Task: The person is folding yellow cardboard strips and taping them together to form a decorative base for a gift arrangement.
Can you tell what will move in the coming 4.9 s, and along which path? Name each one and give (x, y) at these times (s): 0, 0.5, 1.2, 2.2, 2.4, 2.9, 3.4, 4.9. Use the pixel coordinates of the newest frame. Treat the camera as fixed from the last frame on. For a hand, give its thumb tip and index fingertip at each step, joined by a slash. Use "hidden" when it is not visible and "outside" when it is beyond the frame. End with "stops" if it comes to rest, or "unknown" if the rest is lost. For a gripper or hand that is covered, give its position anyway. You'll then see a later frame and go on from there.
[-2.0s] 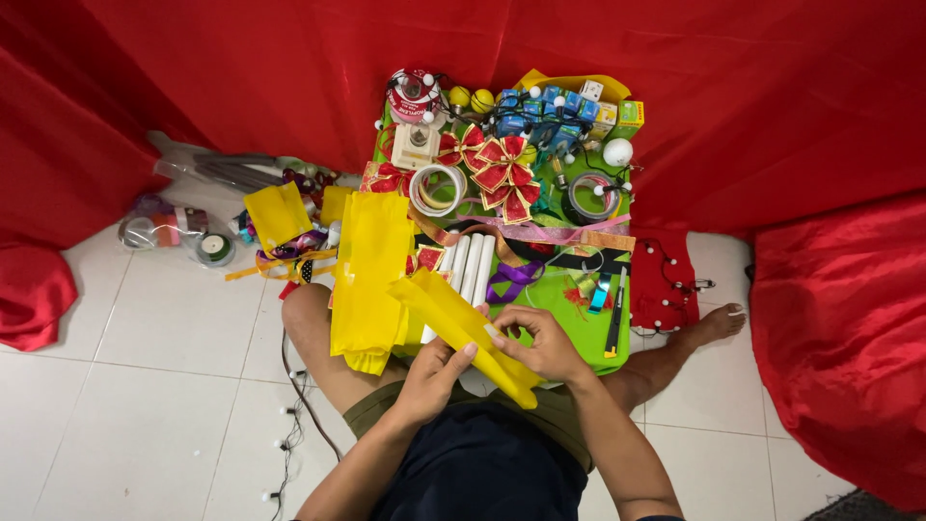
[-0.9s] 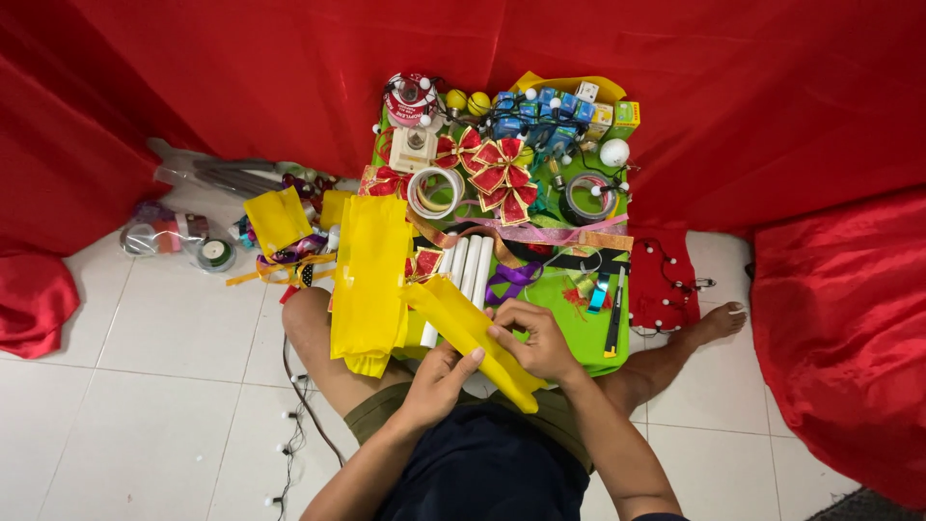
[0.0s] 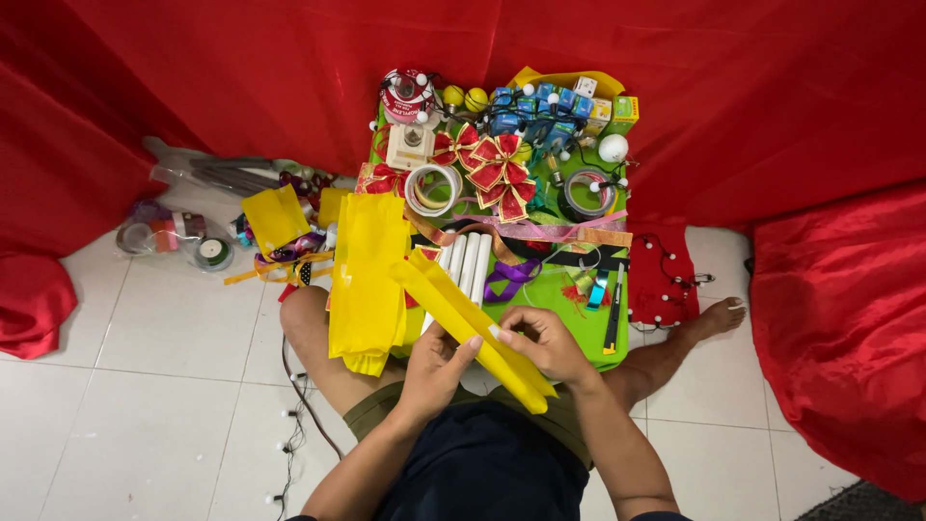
yellow cardboard strip: (469, 330) (468, 320) (462, 336) (463, 341) (463, 341) (461, 338) (461, 338) (421, 319)
small white tape piece: (495, 330) hidden hidden hidden hidden hidden hidden (633, 315)
left hand: (479, 338)/(479, 324) (487, 337)/(481, 321) (496, 353)/(491, 346) (498, 354)/(490, 344) (498, 356)/(491, 344) (499, 355)/(492, 347) (499, 354)/(494, 346) (444, 331)/(435, 314)
right hand: (499, 334)/(500, 339) (499, 341)/(497, 341) (504, 335)/(500, 334) (507, 334)/(501, 333) (507, 333)/(501, 332) (509, 334)/(503, 333) (508, 333)/(505, 332) (642, 320)/(639, 320)

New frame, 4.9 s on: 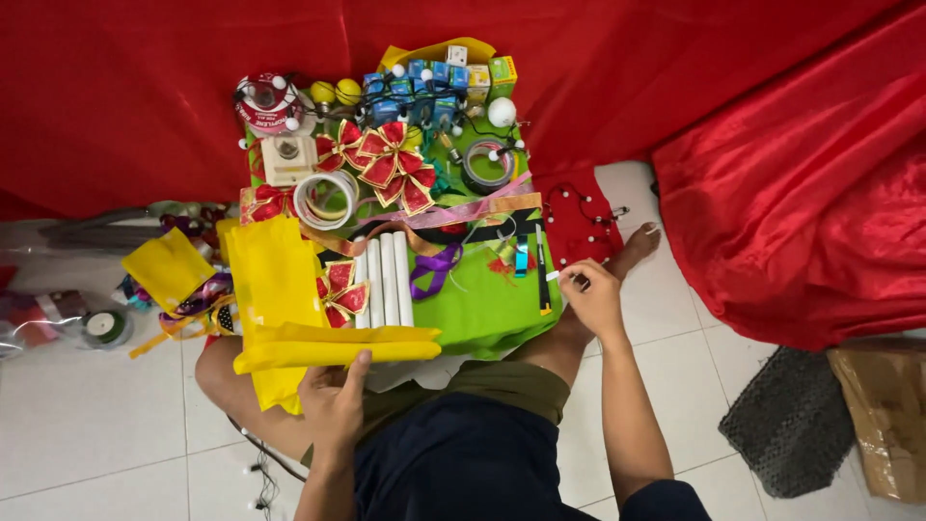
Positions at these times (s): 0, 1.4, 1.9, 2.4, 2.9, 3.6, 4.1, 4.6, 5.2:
yellow cardboard strip: (339, 347) (359, 340) (392, 333) (378, 319) (381, 320) (375, 319) (380, 320) stops
left hand: (365, 353)/(353, 337) (385, 350)/(373, 334) (384, 329)/(381, 310) (372, 319)/(368, 294) (378, 324)/(372, 299) (375, 322)/(366, 298) (373, 327)/(361, 300) (386, 340)/(367, 305) (383, 337)/(363, 305)
right hand: (563, 278)/(560, 279) (563, 244)/(559, 237) (454, 332)/(433, 318) (426, 335)/(416, 311) (434, 338)/(422, 313) (417, 358)/(398, 304) (418, 357)/(401, 314) (422, 362)/(400, 313) (421, 366)/(398, 324)

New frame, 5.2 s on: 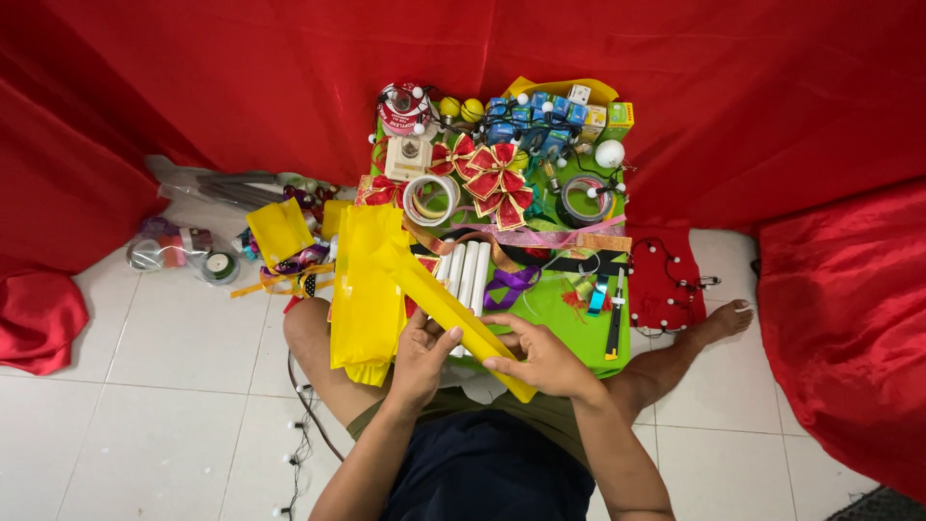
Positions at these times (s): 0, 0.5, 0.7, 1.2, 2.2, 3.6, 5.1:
yellow cardboard strip: (457, 317) (456, 321) (456, 321) (455, 328) (444, 344) (470, 309) (475, 339)
left hand: (458, 328)/(447, 294) (463, 330)/(450, 302) (462, 332)/(450, 305) (463, 335)/(451, 308) (462, 371)/(453, 338) (468, 318)/(461, 291) (453, 306)/(456, 294)
right hand: (486, 364)/(474, 320) (485, 369)/(474, 319) (483, 371)/(473, 321) (483, 373)/(472, 321) (486, 388)/(463, 331) (490, 359)/(496, 312) (491, 382)/(490, 342)

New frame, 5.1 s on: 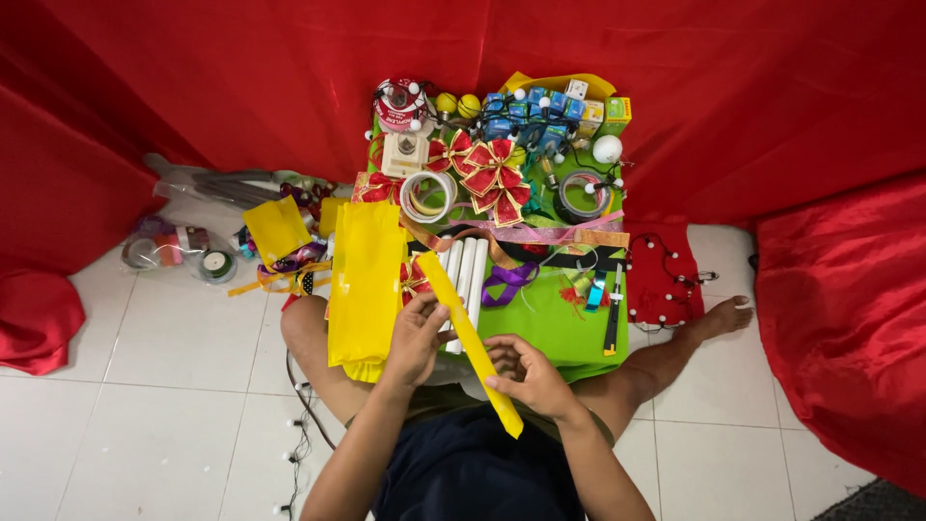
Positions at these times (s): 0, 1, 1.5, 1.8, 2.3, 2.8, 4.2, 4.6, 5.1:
yellow cardboard strip: (469, 339) (425, 279) (381, 310) (369, 339) (387, 399) (395, 409) (414, 403) (421, 399) (433, 395)
left hand: (447, 306)/(450, 294) (448, 298)/(433, 268) (435, 331)/(409, 299) (432, 348)/(397, 320) (449, 373)/(406, 360) (457, 376)/(414, 370) (458, 378)/(419, 372) (459, 380)/(424, 375) (466, 381)/(432, 376)
right hand: (485, 381)/(484, 341) (510, 311)/(509, 294) (496, 341)/(498, 335) (491, 344)/(492, 338) (483, 344)/(486, 335) (483, 336)/(487, 334) (485, 330)/(488, 326) stops

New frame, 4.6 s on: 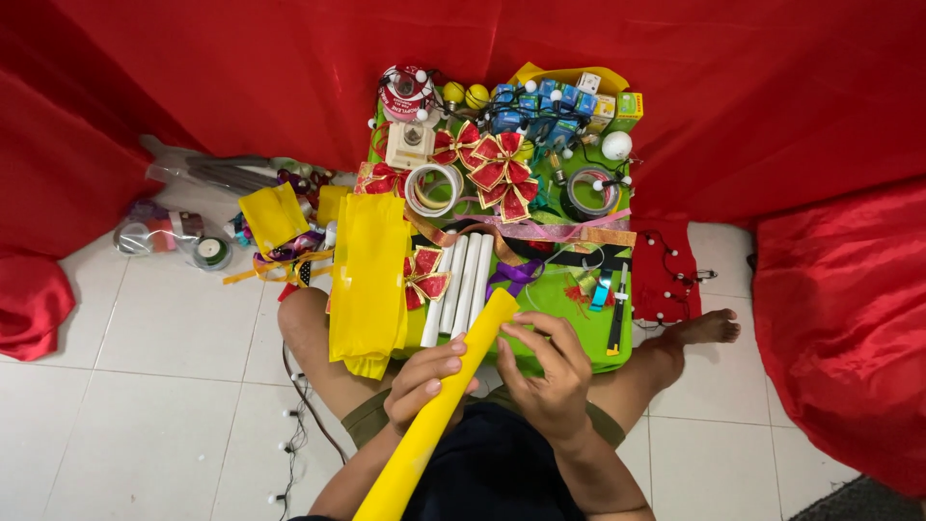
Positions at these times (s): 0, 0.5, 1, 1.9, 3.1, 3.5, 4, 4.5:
yellow cardboard strip: (437, 405) (449, 401) (438, 401) (391, 363) (391, 362) (402, 362) stops
small white tape piece: hidden hidden hidden (651, 322) (641, 328) (632, 320) stops
left hand: (477, 386)/(443, 382) (484, 387)/(451, 384) (473, 384)/(439, 382) (437, 349)/(408, 334) (448, 349)/(422, 330) (460, 356)/(435, 334) stops
right hand: (500, 338)/(506, 324) (501, 333)/(504, 328) (511, 328)/(511, 326) (645, 317)/(645, 314) (638, 327)/(639, 326) (635, 325)/(633, 328) (639, 324)/(630, 319) (637, 320)/(632, 314)

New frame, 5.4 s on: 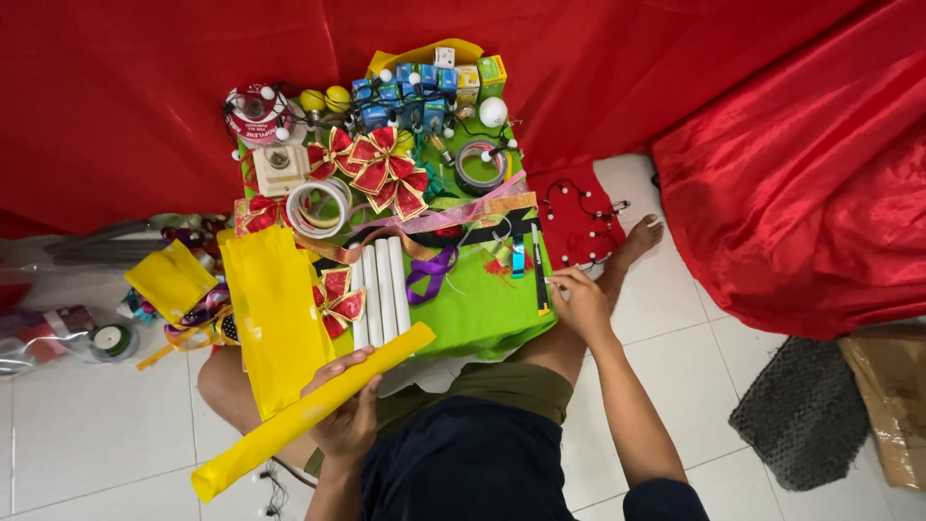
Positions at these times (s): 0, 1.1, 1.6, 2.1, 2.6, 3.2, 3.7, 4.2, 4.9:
yellow cardboard strip: (317, 405) (342, 344) (368, 364) (356, 332) (425, 296) (419, 275) (417, 276) (415, 279) (412, 272)
left hand: (379, 382)/(345, 367) (370, 359)/(346, 337) (404, 383)/(384, 338) (420, 368)/(385, 322) (363, 356)/(391, 329) (403, 363)/(388, 320) (401, 365)/(385, 326) (400, 359)/(385, 323) (403, 355)/(385, 319)
right hand: (555, 286)/(550, 279) (506, 299)/(501, 295) (367, 372)/(359, 346) (388, 351)/(384, 321) (407, 331)/(393, 333) (398, 356)/(399, 352) (396, 349)/(391, 346) (397, 348)/(396, 344) (394, 345)/(398, 342)

